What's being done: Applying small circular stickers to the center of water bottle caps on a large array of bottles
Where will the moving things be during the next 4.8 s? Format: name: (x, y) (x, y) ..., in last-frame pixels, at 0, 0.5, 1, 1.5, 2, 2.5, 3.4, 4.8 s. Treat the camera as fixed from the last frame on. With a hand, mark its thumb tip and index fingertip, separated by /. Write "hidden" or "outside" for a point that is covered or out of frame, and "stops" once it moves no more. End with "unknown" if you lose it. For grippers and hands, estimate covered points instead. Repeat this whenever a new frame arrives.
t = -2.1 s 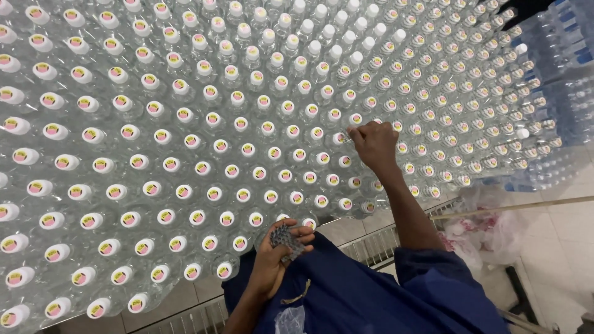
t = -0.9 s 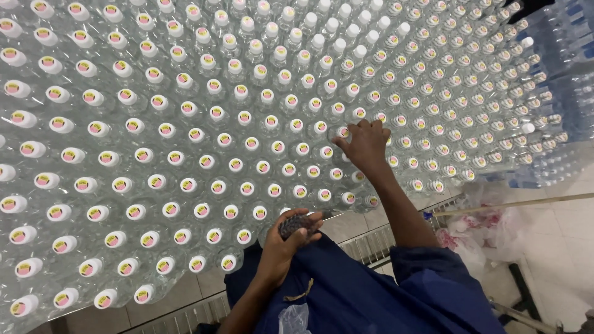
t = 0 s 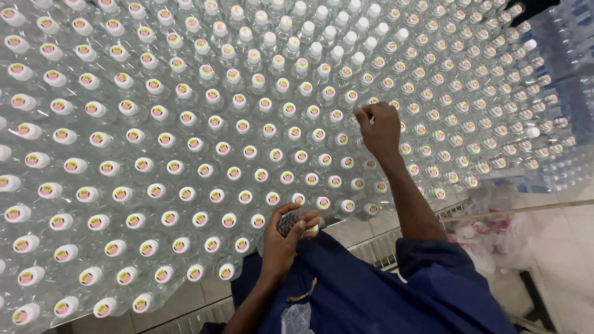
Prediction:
bundle of dark patterned stickers: (290, 223) (279, 223) (278, 222) (289, 217) (302, 212) (282, 220) (274, 220) (298, 216)
small cap sticker: (359, 113) (352, 105) (346, 115) hidden hidden hidden hidden hidden
small cap sticker: hidden hidden hidden hidden (321, 193) (365, 89) (363, 90) hidden
left hand: (303, 222)/(299, 207) (293, 219)/(290, 208) (293, 220)/(291, 208) (301, 214)/(300, 198) (316, 212)/(310, 195) (298, 216)/(296, 204) (290, 213)/(289, 203) (318, 215)/(316, 200)
right hand: (354, 112)/(358, 119) (351, 102)/(353, 112) (329, 119)/(338, 111) (332, 132)/(340, 114) (326, 188)/(324, 188) (363, 85)/(370, 98) (362, 86)/(369, 106) (344, 171)/(348, 175)

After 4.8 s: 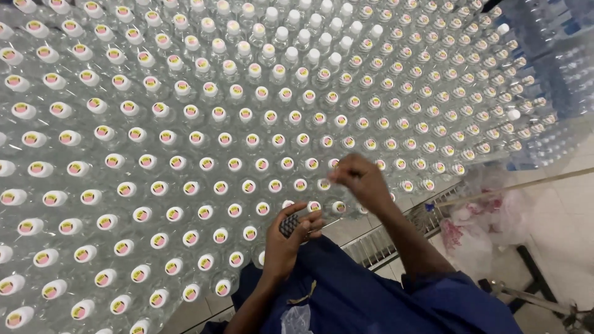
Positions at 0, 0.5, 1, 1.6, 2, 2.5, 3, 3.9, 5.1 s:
bundle of dark patterned stickers: (290, 225) (276, 232) (278, 230) (275, 234) (297, 229) (318, 234) (267, 260) (222, 262) (268, 243)
small cap sticker: (331, 177) (356, 112) (345, 113) (342, 120) (329, 142) hidden hidden hidden hidden
small cap sticker: hidden hidden hidden hidden hidden (331, 210) (325, 83) (311, 93) (309, 92)
left hand: (309, 221)/(306, 205) (292, 226)/(292, 209) (295, 224)/(293, 208) (284, 240)/(280, 215) (312, 229)/(305, 210) (333, 232)/(321, 212) (280, 254)/(273, 239) (233, 263)/(234, 240) (280, 237)/(279, 221)
right hand: (331, 174)/(336, 177) (353, 108)/(359, 117) (342, 112)/(349, 117) (333, 126)/(344, 119) (332, 153)/(335, 137) (332, 201)/(327, 195) (320, 79)/(327, 90) (301, 100)/(319, 93) (306, 91)/(301, 99)

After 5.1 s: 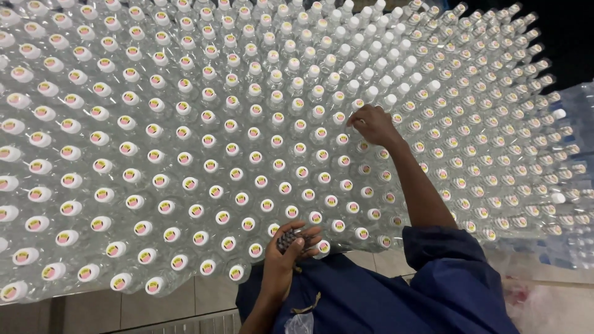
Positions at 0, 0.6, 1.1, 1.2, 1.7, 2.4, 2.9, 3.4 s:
bundle of dark patterned stickers: (288, 240) (294, 233) (305, 221) (309, 223) (281, 240) (272, 239) stops
small cap sticker: hidden hidden (316, 214) (320, 215) (380, 97) (363, 103) (362, 104) (358, 103)
left hand: (301, 237)/(302, 225) (305, 230)/(303, 217) (325, 221)/(315, 203) (327, 225)/(318, 205) (291, 238)/(292, 222) (283, 235)/(282, 222) stops
right hand: (356, 119)/(348, 125) (350, 130)/(355, 114) (320, 223)/(317, 222) (323, 220)/(322, 219) (376, 95)/(379, 104) (355, 104)/(363, 101) (357, 110)/(366, 103) (350, 107)/(361, 110)

